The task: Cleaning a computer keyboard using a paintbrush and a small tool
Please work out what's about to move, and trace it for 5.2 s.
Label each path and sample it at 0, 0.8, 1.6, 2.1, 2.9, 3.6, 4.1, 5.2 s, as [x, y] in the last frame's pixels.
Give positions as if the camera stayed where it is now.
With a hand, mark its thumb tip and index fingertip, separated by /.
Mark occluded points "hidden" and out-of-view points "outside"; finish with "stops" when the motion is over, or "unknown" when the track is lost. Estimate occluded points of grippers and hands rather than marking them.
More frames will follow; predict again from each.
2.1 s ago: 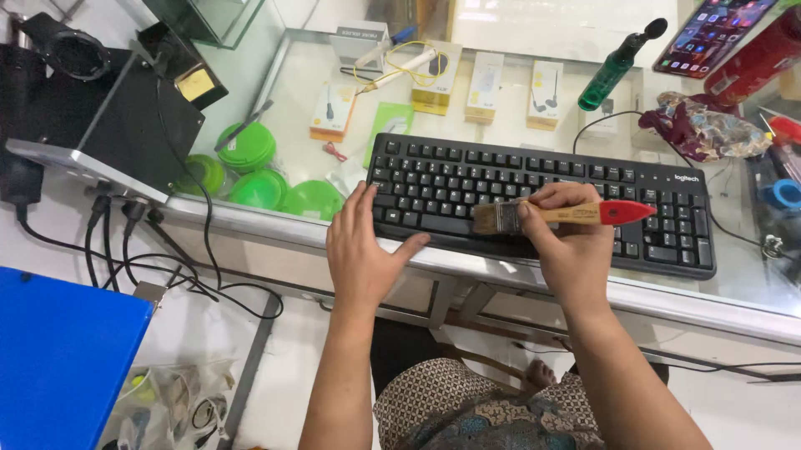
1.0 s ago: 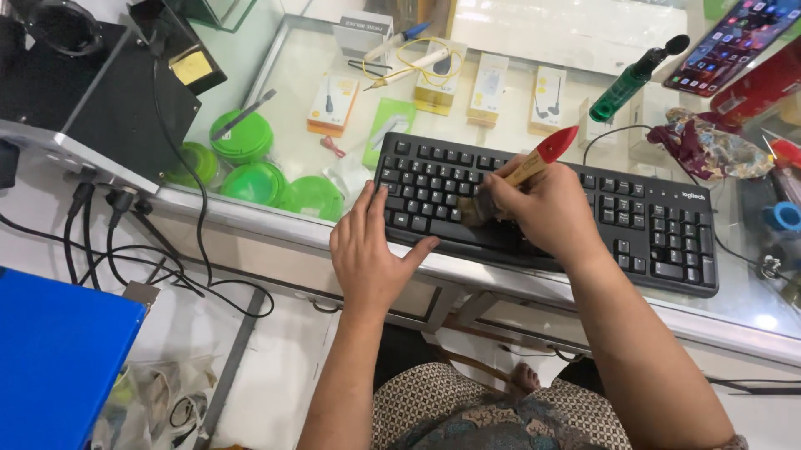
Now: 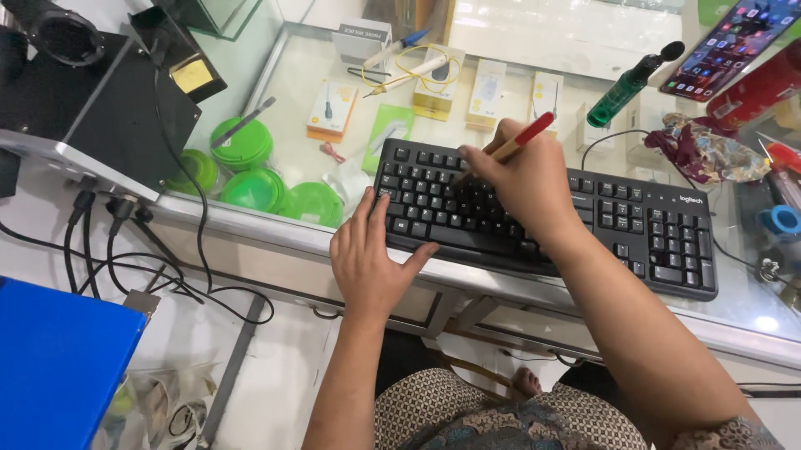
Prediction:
paintbrush with red-tipped wooden handle: [504, 153] [534, 145] [516, 142] [474, 137] [526, 124] [527, 124] [416, 104] [538, 131]
right hand: [462, 155]/[490, 161] [513, 160]/[519, 156] [473, 163]/[466, 150] [437, 160]/[428, 153] [497, 147]/[490, 136] [517, 156]/[504, 161] [387, 121]/[380, 112] [509, 142]/[522, 145]

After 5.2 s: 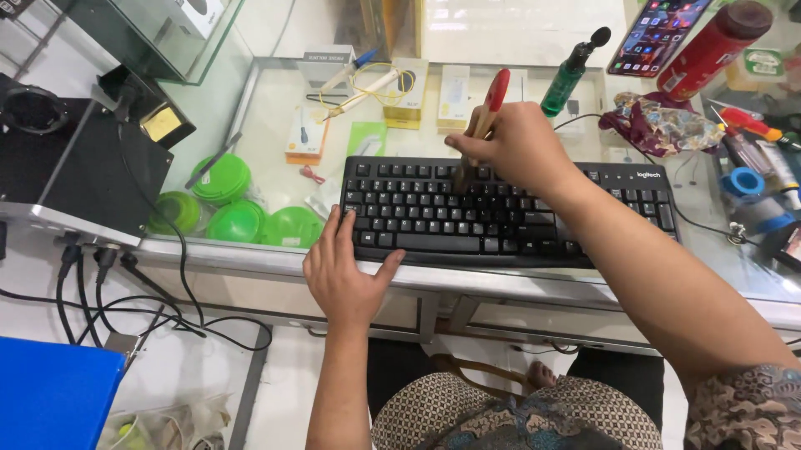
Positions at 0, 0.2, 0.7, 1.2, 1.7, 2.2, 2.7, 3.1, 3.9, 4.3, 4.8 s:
paintbrush with red-tipped wooden handle: [482, 129] [475, 127] [465, 134] [515, 275] [331, 123] [374, 107] [345, 110] [373, 107] [592, 113] [648, 148] [625, 196]
left hand: [407, 250]/[353, 214] [406, 250]/[351, 213] [401, 250]/[351, 213] [517, 309]/[511, 278] [344, 108]/[341, 142] [390, 103]/[381, 128] [358, 101]/[340, 124] [398, 106]/[385, 133] [612, 109]/[595, 138] [667, 142]/[645, 163] [639, 201]/[637, 222]
right hand: [457, 143]/[470, 144] [451, 151]/[467, 148] [433, 152]/[457, 160] [552, 293]/[507, 296] [659, 271]/[695, 211] [630, 285]/[692, 199] [633, 278]/[697, 197] [638, 275]/[715, 191] [633, 275]/[704, 194] [634, 275]/[720, 194] [633, 274]/[725, 192]

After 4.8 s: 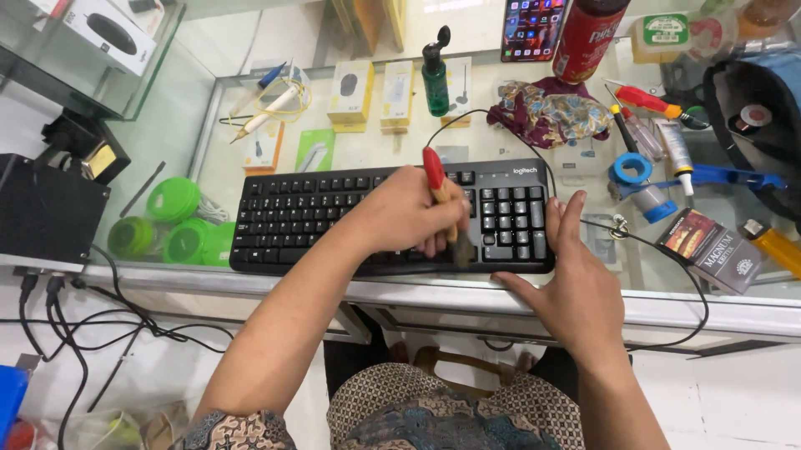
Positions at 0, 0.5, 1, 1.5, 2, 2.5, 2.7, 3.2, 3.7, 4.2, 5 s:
paintbrush with red-tipped wooden handle: [446, 207] [455, 189] [366, 193] [342, 203] [340, 194] [343, 184] [352, 178] [328, 198] [319, 230] [311, 232] [303, 193]
left hand: [458, 211]/[462, 232] [464, 202]/[433, 213] [384, 187]/[386, 207] [355, 208]/[369, 219] [354, 198]/[368, 214] [357, 174]/[369, 186] [364, 169]/[371, 188] [346, 192]/[357, 199] [335, 224]/[340, 244] [324, 221]/[336, 237] [317, 186]/[332, 199]

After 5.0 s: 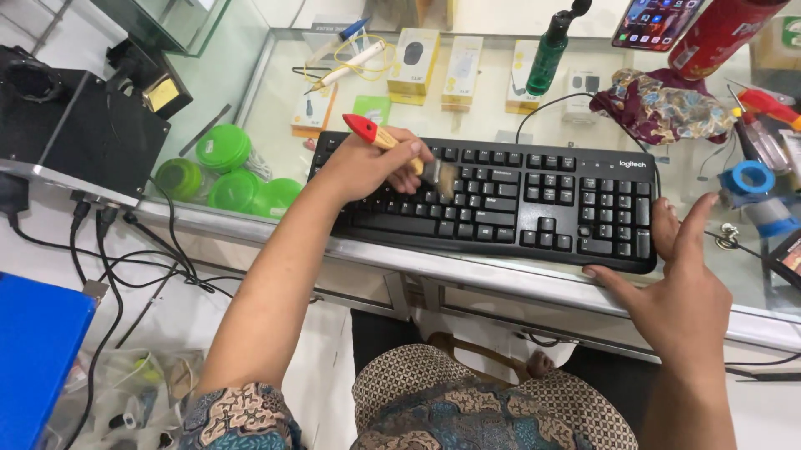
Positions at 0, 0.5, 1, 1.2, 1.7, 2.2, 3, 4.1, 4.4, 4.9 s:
paintbrush with red-tipped wooden handle: [400, 151] [412, 134] [390, 165] [386, 182] [367, 189] [358, 176] [361, 129] [341, 180] [334, 185] [323, 178]
left hand: [418, 146]/[429, 162] [429, 126]/[438, 141] [407, 158]/[411, 182] [403, 178]/[404, 202] [384, 176]/[392, 195] [375, 164]/[384, 185] [378, 124]/[380, 150] [355, 169]/[362, 193] [348, 171]/[357, 197] [333, 161]/[347, 185]

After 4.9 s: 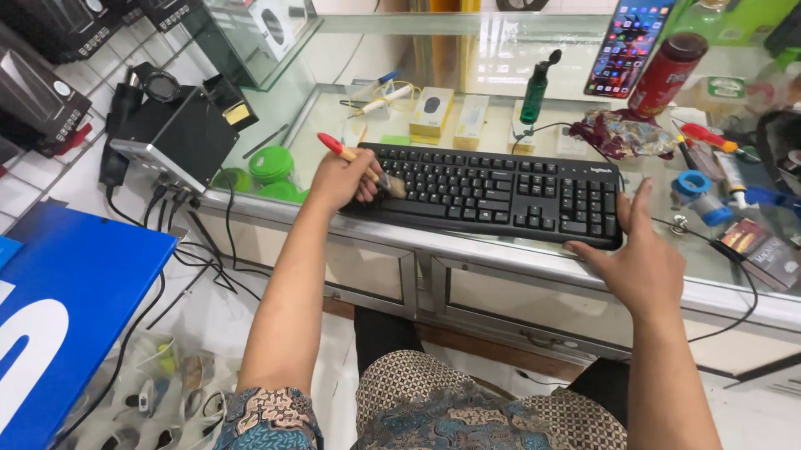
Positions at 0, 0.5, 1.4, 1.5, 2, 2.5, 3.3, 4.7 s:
paintbrush with red-tipped wooden handle: [360, 165] [366, 152] [364, 138] [364, 139] [355, 163] [346, 175] [370, 130] [336, 148]
left hand: [370, 153]/[377, 172] [377, 143]/[386, 157] [375, 133]/[383, 147] [375, 133]/[384, 148] [366, 156]/[373, 172] [359, 169]/[366, 184] [381, 124]/[388, 138] [345, 139]/[353, 155]

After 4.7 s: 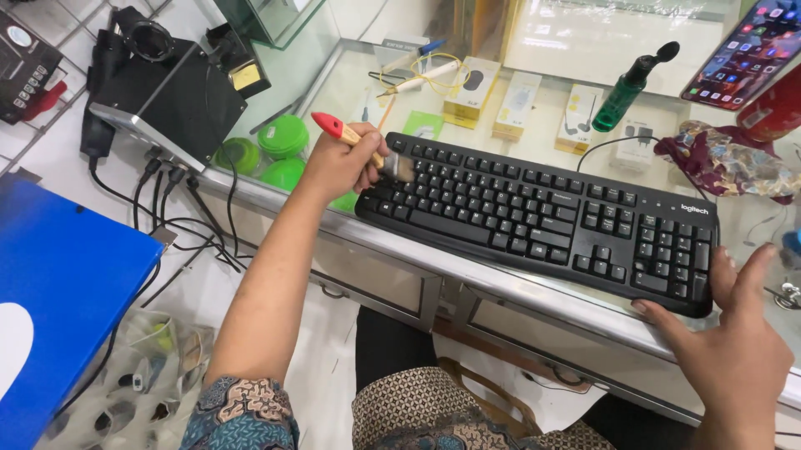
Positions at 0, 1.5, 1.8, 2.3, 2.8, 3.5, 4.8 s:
paintbrush with red-tipped wooden handle: [363, 146] [349, 157] [374, 112] [311, 188] [684, 332] [334, 219] [315, 246]
black Logitech keyboard: [533, 217] [533, 217] [533, 217] [533, 217] [533, 217] [533, 217] [527, 262]
left hand: [376, 136]/[384, 156] [363, 147]/[365, 169] [386, 103]/[393, 121] [327, 174]/[337, 192] [685, 333]/[686, 338] [347, 211]/[351, 192] [338, 240]/[326, 244]
right hand: [641, 306]/[775, 245] [649, 310]/[746, 253] [650, 308]/[747, 252] [644, 310]/[779, 248] [777, 326]/outside [763, 307]/[780, 272] [710, 385]/[749, 359]

